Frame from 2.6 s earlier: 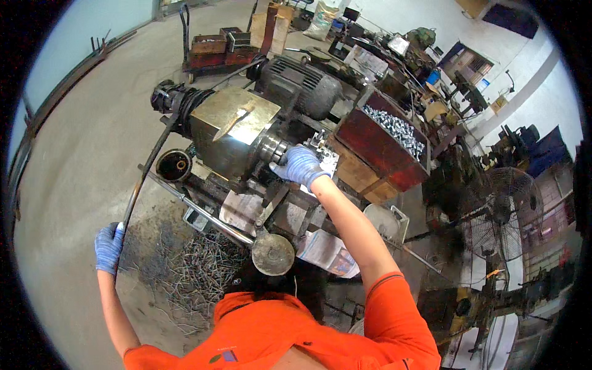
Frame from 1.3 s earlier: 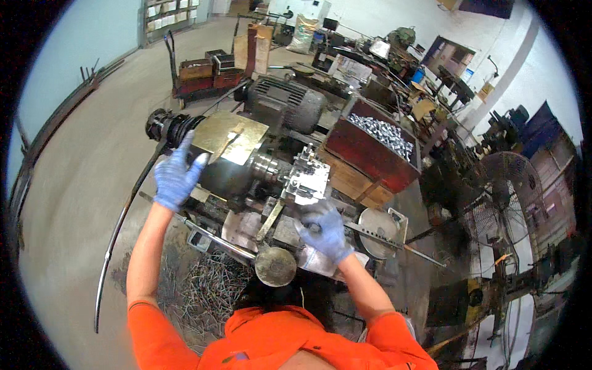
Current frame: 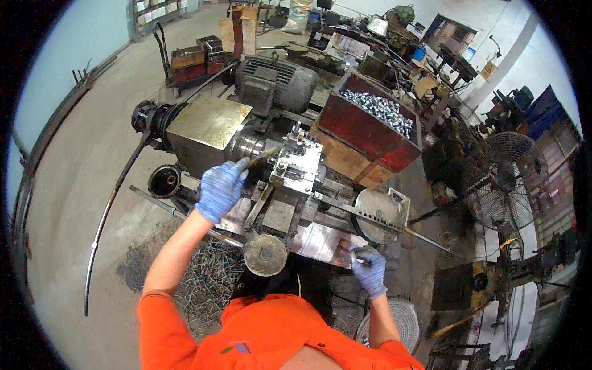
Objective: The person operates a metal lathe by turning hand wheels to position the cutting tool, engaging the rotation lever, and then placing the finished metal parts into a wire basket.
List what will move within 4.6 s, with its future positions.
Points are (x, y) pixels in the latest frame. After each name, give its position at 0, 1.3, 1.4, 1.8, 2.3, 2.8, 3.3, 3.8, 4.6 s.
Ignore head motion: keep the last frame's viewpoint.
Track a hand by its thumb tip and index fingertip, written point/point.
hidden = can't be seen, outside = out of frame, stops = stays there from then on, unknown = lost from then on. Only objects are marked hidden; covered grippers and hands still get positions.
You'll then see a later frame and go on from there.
wooden-handled brush: (255, 159) (211, 130) stops
steel feed lever with large round disc: (427, 240) (425, 240) (425, 241) (422, 264) (411, 275) (409, 283) stops
left hand: (243, 173)/(246, 160) (139, 204)/(142, 208) (162, 225)/(159, 225) (185, 222)/(181, 219) (146, 202)/(147, 206) (156, 190)/(157, 201) stops
right hand: (352, 256)/(354, 256) (420, 253)/(435, 242) (422, 252)/(434, 242) (412, 266)/(422, 263) (422, 304)/(426, 310) (419, 323)/(423, 328) (418, 325)/(420, 329) stops

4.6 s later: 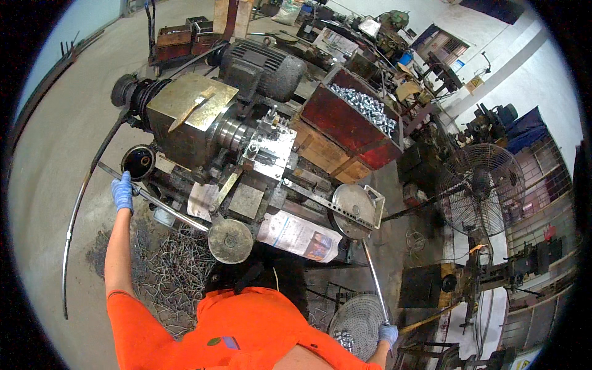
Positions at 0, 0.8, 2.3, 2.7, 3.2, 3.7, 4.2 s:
steel feed lever with large round disc: (376, 281) (374, 282) (368, 293) (370, 289) (401, 235) stops
left hand: (127, 170)/(127, 181) (126, 170)/(127, 180) (124, 168)/(126, 177) (121, 170)/(122, 180) (120, 173)/(126, 181) (167, 216)/(163, 216) (147, 207)/(142, 206)
right hand: (385, 324)/(389, 328) (383, 325)/(386, 331) (374, 329)/(378, 335) (367, 297)/(379, 294) (384, 233)/(400, 228) (365, 269)/(371, 272) (320, 177)/(328, 174)

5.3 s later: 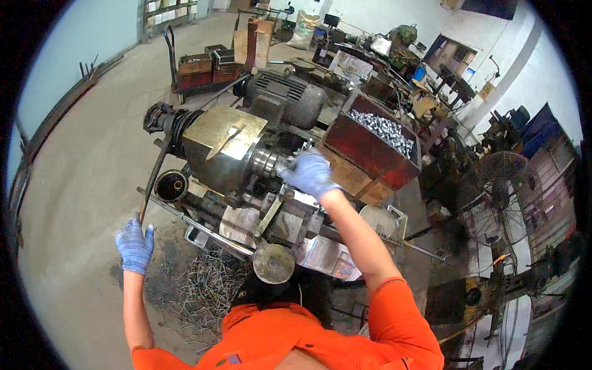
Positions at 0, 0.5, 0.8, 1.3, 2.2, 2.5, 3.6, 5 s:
long curved steel clamping lever: (144, 207) (137, 222) stops
wooden-handled brush: (226, 141) (225, 139) (243, 157) (267, 187) hidden hidden (230, 136) (230, 136)
small shiny metal fitting: (290, 167) (346, 209) (376, 232) (382, 255) (385, 354) hidden hidden hidden
small shiny metal fitting: hidden hidden hidden hidden hidden (364, 358) (296, 245) (281, 167)
left hand: (148, 226)/(133, 214) (216, 150)/(206, 126) (242, 166)/(241, 153) (270, 188)/(268, 183) (201, 190)/(197, 184) (209, 201)/(206, 198) (304, 239)/(314, 245) (132, 244)/(133, 254)
right hand: (280, 169)/(300, 171) (369, 162)/(378, 152) (368, 228)/(372, 224) (374, 251)/(377, 248) (383, 351)/(386, 358) (366, 357)/(373, 360) (313, 275)/(318, 260) (268, 176)/(281, 172)

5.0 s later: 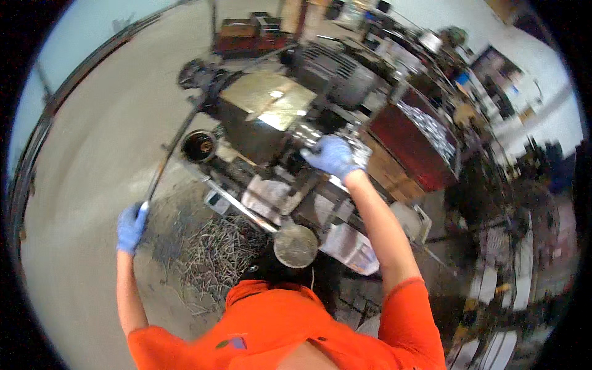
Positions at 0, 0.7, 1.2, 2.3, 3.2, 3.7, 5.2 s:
long curved steel clamping lever: (154, 183) (131, 166) (130, 171) stops
steel cross-slide lever with small round hub: (231, 201) (231, 201) (231, 201) (223, 195) (219, 191) (218, 190) (208, 187)
steel feed lever with large round disc: (438, 259) (438, 259) (438, 259) (437, 277) (409, 301) (408, 301) (401, 309)
left hand: (147, 204)/(146, 214) (111, 191)/(111, 189) (143, 169)/(141, 164) (203, 153)/(199, 151) (212, 149)/(206, 146) (211, 149)/(205, 146) (206, 148)/(202, 145)
right hand: (304, 153)/(318, 151) (303, 150)/(320, 149) (321, 143)/(330, 143) (426, 274)/(436, 272) (405, 341)/(408, 346) (404, 341)/(406, 346) (397, 345)/(401, 349)

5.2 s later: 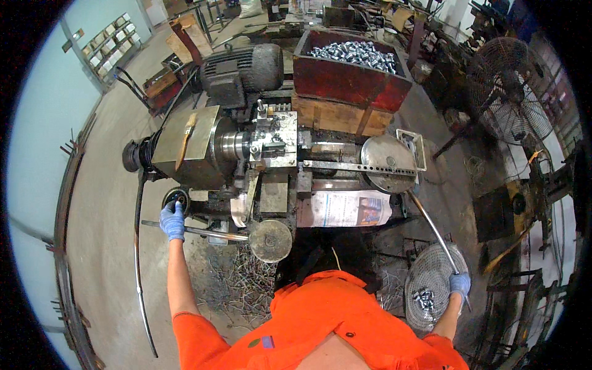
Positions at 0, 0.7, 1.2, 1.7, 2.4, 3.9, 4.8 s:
steel feed lever with large round disc: (438, 238) (438, 240) (436, 240) (437, 239) (446, 165) stops
left hand: (178, 203)/(175, 202) (177, 202)/(175, 203) (177, 203)/(173, 203) (179, 204)/(175, 204) (172, 212)/(173, 211) (202, 257)/(199, 257) (132, 264)/(129, 266)
right hand: (455, 274)/(461, 276) (452, 277)/(459, 280) (450, 278)/(458, 280) (440, 257)/(448, 257) (430, 171)/(443, 159) (233, 194)/(247, 178) (243, 148)/(255, 138)

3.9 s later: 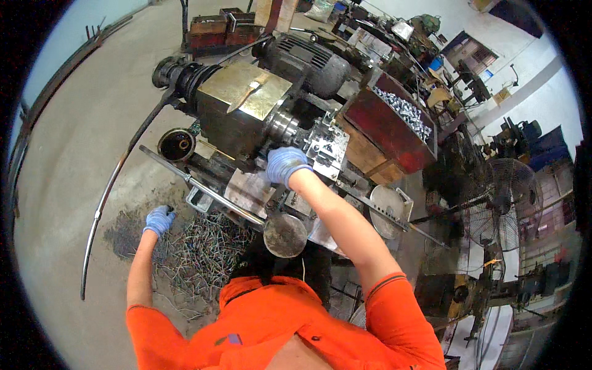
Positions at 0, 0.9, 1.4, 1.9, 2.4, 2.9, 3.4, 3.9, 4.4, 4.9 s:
long curved steel clamping lever: (109, 185) (109, 180) (141, 177) (140, 197) (140, 197) (140, 197) (140, 197) (140, 197) hidden hidden
wooden-handled brush: (246, 94) (246, 94) (246, 94) (246, 94) (241, 103) (213, 93) (293, 143) (245, 93) (227, 86) (227, 86)
small shiny metal fitting: (301, 137) (298, 133) (290, 132) (328, 187) (361, 239) (353, 247) (361, 254) (374, 266) (381, 336) hidden
left hand: (174, 214)/(169, 212) (100, 185)/(95, 185) (143, 204)/(128, 199) (194, 132)/(179, 109) (242, 117)/(238, 103) (222, 99)/(218, 93) (296, 149)/(294, 144) (249, 103)/(245, 94) (184, 119)/(180, 118) (214, 160)/(208, 156)
right hand: (260, 172)/(276, 164) (298, 137)/(308, 134) (279, 140)/(295, 137) (387, 108)/(401, 106) (355, 234)/(361, 234) (345, 242)/(350, 243) (355, 249)/(359, 248) (371, 260)/(373, 262) (383, 330)/(382, 337) (365, 325)/(365, 332)

